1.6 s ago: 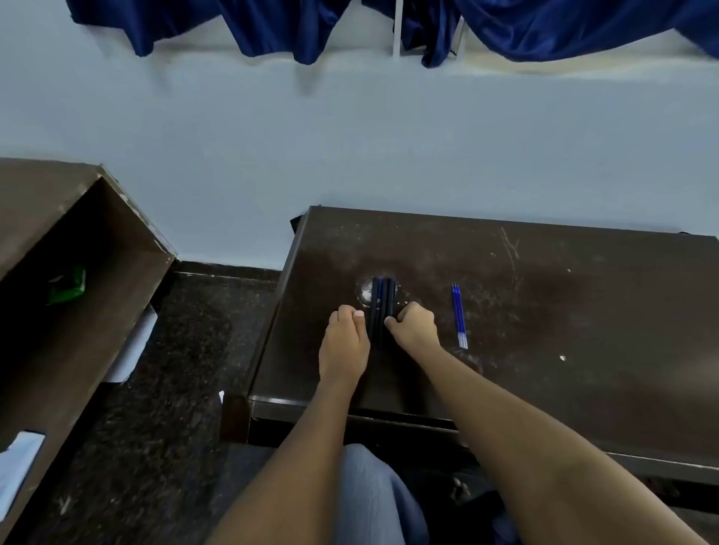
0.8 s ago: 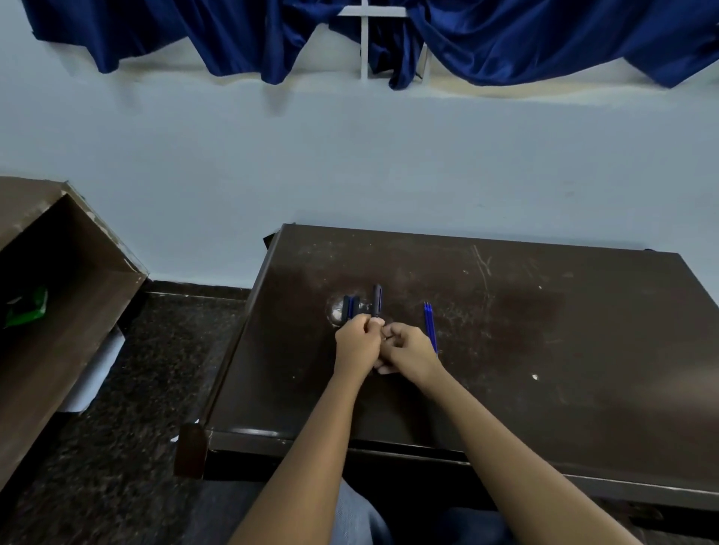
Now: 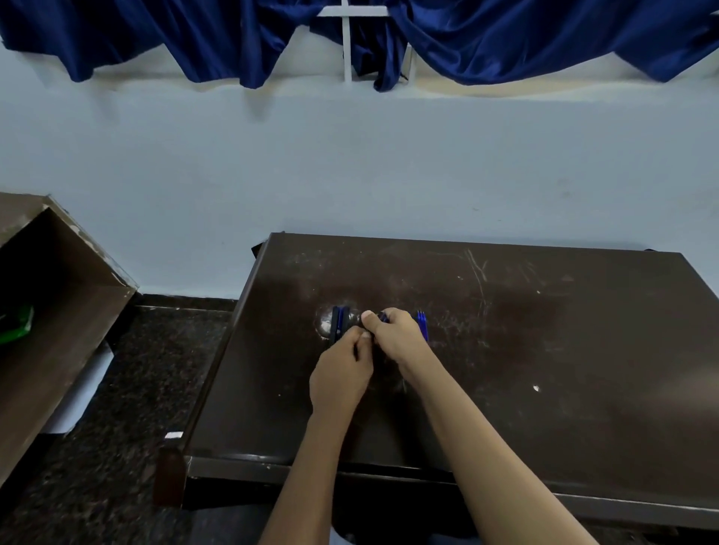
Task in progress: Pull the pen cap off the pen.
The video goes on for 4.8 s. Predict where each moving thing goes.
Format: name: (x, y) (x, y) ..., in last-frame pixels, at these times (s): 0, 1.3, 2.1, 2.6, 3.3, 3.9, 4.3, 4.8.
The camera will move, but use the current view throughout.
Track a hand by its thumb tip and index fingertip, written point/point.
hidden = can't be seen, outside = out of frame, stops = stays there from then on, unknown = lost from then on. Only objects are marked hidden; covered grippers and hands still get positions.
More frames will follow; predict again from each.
dark pen barrel: (367, 327) (345, 340) (325, 332) (342, 328) stops
dark pen cap: (382, 318) (365, 323) (368, 373) stops
pen grip with blue tip: hidden (352, 333) (333, 314) (354, 305) (357, 303) (358, 310) stops
left hand: (364, 331)/(370, 343) (335, 336)/(338, 349) (328, 329)/(337, 335) (347, 330)/(353, 349) (351, 321)/(363, 335) (353, 325)/(365, 338) (352, 326)/(361, 336) (350, 325)/(354, 324)
right hand: (363, 310)/(370, 331) (378, 308)/(369, 313) (352, 294)/(358, 339) (337, 303)/(348, 344) (346, 308)/(349, 315) (358, 312)/(347, 302) (350, 309)/(340, 306) (348, 316)/(343, 312)

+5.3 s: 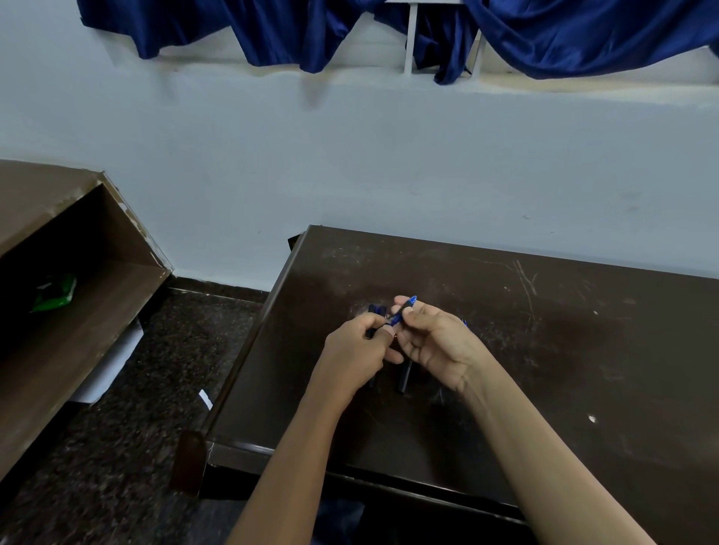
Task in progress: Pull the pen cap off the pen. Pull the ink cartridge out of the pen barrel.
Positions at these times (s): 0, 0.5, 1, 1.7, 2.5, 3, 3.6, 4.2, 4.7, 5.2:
dark pen barrel: (382, 328) (376, 330) (372, 327) (370, 327) (369, 328) (372, 329) (380, 325) (376, 320) stops
pen grip with blue tip: (403, 309) (406, 331) (400, 350) (392, 378) stops
blue ink cartridge: hidden (390, 309) (377, 307) (386, 264) (369, 286) (373, 288) (385, 296) stops
blue ink cartridge: hidden hidden hidden hidden hidden hidden (462, 355) (420, 280) (409, 282) (413, 285)
left hand: (390, 323)/(398, 323) (374, 326)/(391, 326) (369, 325)/(385, 324) (368, 323)/(384, 324) (366, 325)/(384, 326) (373, 327)/(375, 320) (375, 325)/(383, 321) (367, 315)/(387, 322) (364, 318)/(384, 322) (363, 318)/(382, 319)
right hand: (401, 312)/(392, 301) (399, 342)/(409, 334) (394, 345)/(394, 346) (407, 264)/(404, 263) (408, 287)/(400, 284) (413, 278)/(409, 272) (459, 343)/(477, 349) (430, 264)/(424, 272) (420, 265)/(412, 272) (425, 270)/(416, 276)

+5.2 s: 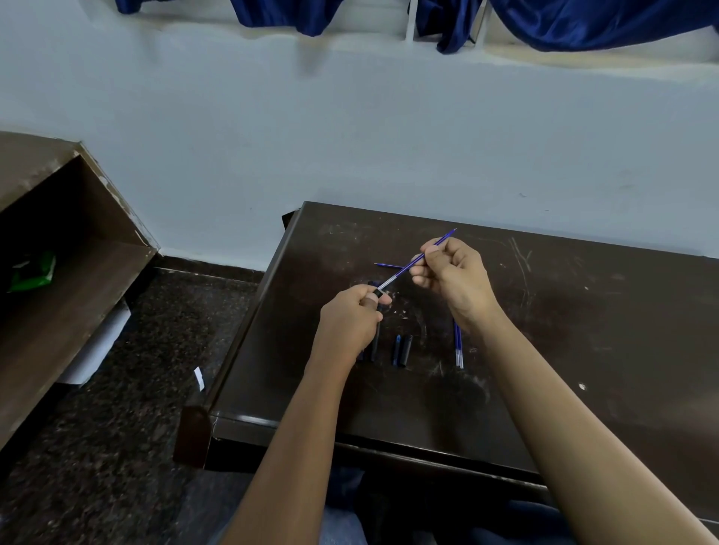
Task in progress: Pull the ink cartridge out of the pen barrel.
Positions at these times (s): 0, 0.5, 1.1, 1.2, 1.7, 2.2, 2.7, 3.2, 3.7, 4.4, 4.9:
pen grip with blue tip: (395, 351) (395, 351) (395, 351) (395, 351) (397, 341) (422, 254) (406, 258) (395, 272) (394, 267) (402, 259) (408, 260)
blue ink cartridge: (417, 260) (386, 268) (385, 269) (385, 269) (388, 270) (387, 271) (388, 277) hidden hidden hidden hidden
left hand: (368, 293)/(386, 294) (364, 283)/(381, 286) (359, 280)/(379, 284) (360, 281)/(381, 284) (360, 282)/(376, 281) (361, 284)/(381, 287) (364, 286)/(381, 286) (373, 280)/(388, 291) (368, 282)/(384, 286) (384, 278)/(388, 278) (384, 281)/(388, 278)
right hand: (429, 245)/(420, 251) (391, 286)/(376, 281) (388, 335)/(405, 332) (392, 333)/(404, 334) (395, 320)/(402, 325) (437, 248)/(434, 248) (421, 247)/(417, 246) (410, 257)/(406, 256) (407, 254)/(395, 250) (398, 253)/(395, 248) (402, 263)/(396, 255)

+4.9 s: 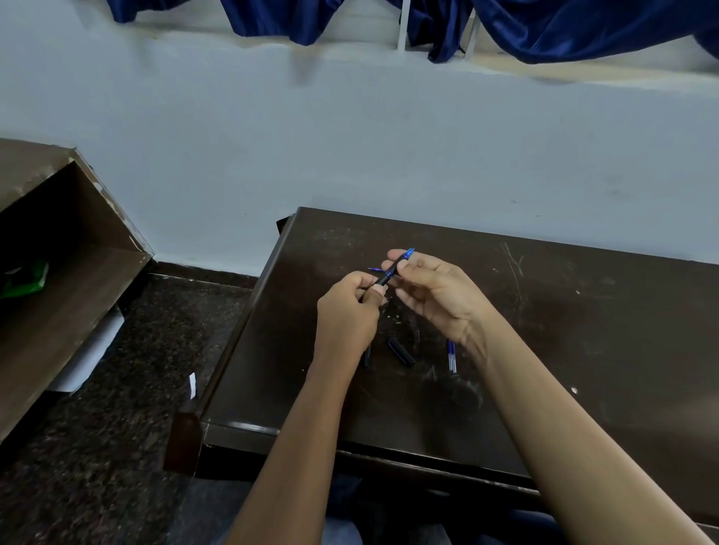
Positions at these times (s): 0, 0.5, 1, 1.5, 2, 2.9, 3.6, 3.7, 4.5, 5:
dark pen cap: (400, 353) (400, 353) (400, 353) (400, 353) (400, 353) (400, 353) (400, 353) (400, 353) (395, 343) (430, 261)
pen grip with blue tip: (398, 264) (402, 270) (403, 269) (404, 275) (405, 274) (398, 272) (397, 269) (396, 269) (385, 273) (388, 275)
left hand: (375, 285)/(380, 282) (379, 284)/(385, 280) (380, 285)/(386, 281) (383, 286)/(389, 283) (379, 286)/(388, 285) (375, 285)/(386, 286) (371, 279)/(385, 288) (371, 281)/(385, 293) (356, 289)/(374, 299) (359, 294)/(373, 299)
right hand: (393, 267)/(387, 260) (394, 261)/(393, 257) (405, 261)/(393, 248) (403, 262)/(390, 257) (395, 270)/(388, 257) (398, 265)/(386, 256) (397, 270)/(382, 252) (396, 271)/(382, 253) (392, 353)/(399, 332) (436, 257)/(441, 248)

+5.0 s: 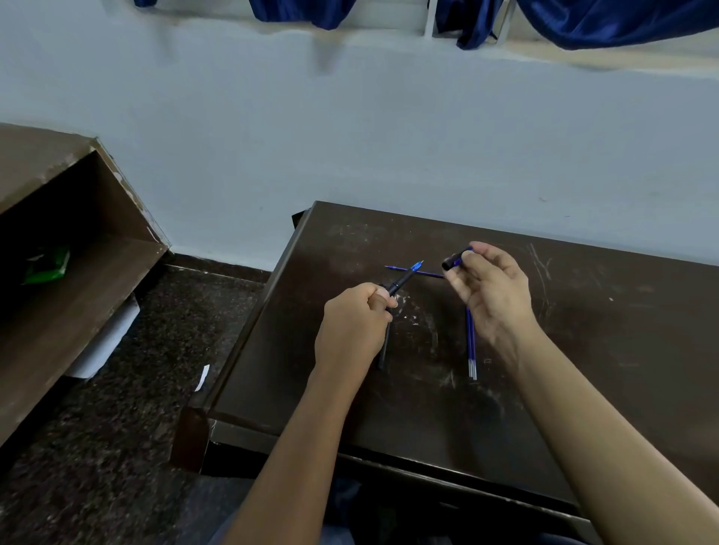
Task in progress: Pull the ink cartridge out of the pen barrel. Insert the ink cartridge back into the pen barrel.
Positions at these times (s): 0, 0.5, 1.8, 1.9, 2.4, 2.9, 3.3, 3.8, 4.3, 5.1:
dark pen barrel: (390, 291) (392, 292) (417, 347) (417, 348) (429, 349) (427, 349) (428, 351) hidden hidden (426, 356)
dark pen cap: (456, 260) (429, 259) (426, 303) (424, 304) (429, 304) (429, 305) (430, 306) (429, 302) (429, 302) hidden
dark pen with blue tip: (384, 347) (384, 347) (384, 347) (384, 347) (384, 347) (384, 347) (384, 347) (384, 347) (389, 322) (387, 296)
left hand: (377, 293)/(391, 298) (379, 293)/(395, 302) (390, 301)/(384, 302) (392, 306)/(388, 308) (389, 310)/(384, 307) (383, 310)/(383, 304) (381, 306)/(381, 303) (372, 309)/(375, 304) (367, 299)/(370, 301) (389, 294)/(383, 310)
right hand: (460, 256)/(466, 246) (432, 258)/(437, 244) (417, 315)/(427, 288) (417, 316)/(425, 288) (429, 313)/(433, 286) (436, 316)/(437, 302) (429, 313)/(441, 291) (384, 332)/(394, 314) (383, 331)/(390, 338) (396, 273)/(401, 304)

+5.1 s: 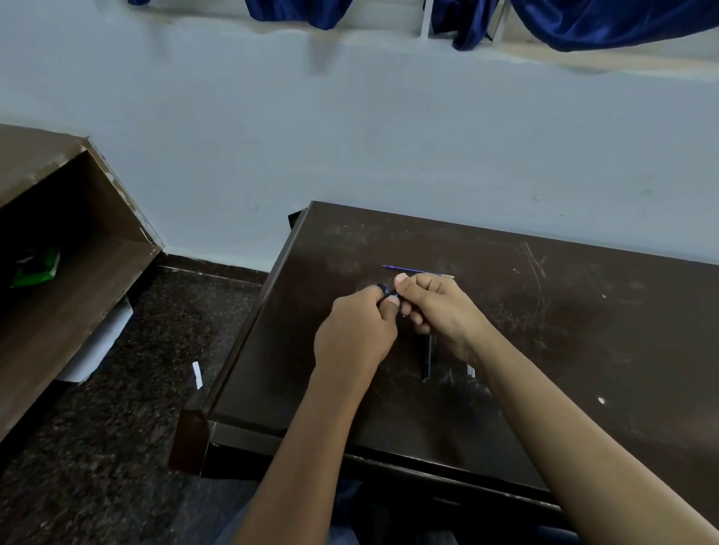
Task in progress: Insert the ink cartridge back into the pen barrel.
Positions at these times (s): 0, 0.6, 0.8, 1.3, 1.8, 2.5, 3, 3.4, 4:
dark pen cap: (400, 288) (400, 285) (406, 286) (410, 277) (408, 323) (392, 355) stops
left hand: (389, 293)/(383, 309) (401, 287)/(388, 303) (392, 283)/(390, 301) (408, 280)/(404, 292) (370, 282)/(373, 289) (373, 285)/(375, 302) (391, 282)/(404, 306) (408, 273)/(421, 291) (387, 284)/(389, 291)
right hand: (395, 272)/(401, 303) (405, 281)/(398, 284) (406, 276)/(401, 289) (416, 273)/(401, 276) (421, 318)/(419, 322) (396, 287)/(397, 308) (392, 266)/(380, 272) (403, 252)/(395, 264) (396, 271)/(384, 271)

